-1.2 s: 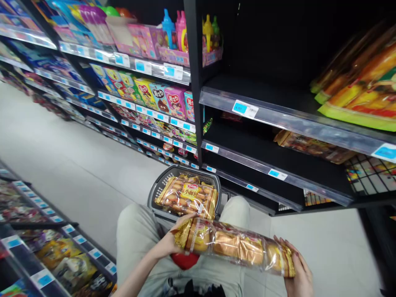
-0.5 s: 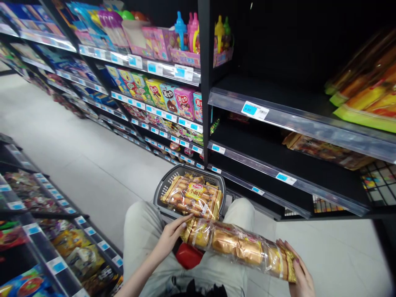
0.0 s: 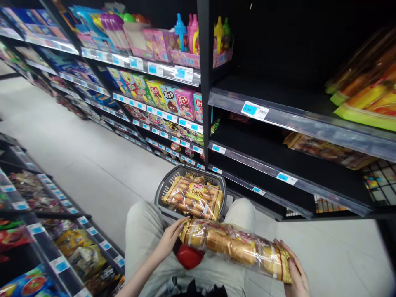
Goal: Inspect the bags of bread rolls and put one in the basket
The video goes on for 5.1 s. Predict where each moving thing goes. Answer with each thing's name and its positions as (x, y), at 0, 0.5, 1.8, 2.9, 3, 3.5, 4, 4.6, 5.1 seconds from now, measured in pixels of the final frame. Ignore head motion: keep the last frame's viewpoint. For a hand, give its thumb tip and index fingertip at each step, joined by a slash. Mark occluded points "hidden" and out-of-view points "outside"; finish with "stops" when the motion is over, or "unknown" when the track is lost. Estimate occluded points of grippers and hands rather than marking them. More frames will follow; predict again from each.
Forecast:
clear and gold bag of bread rolls: (235, 247) (235, 245) (237, 242) (239, 241) stops
left hand: (183, 224)/(188, 219) (184, 222)/(189, 218) (187, 218)/(192, 215) (189, 217)/(195, 213) stops
right hand: (289, 258)/(282, 244) (287, 256)/(281, 243) (290, 252)/(283, 240) (291, 249)/(282, 239) stops

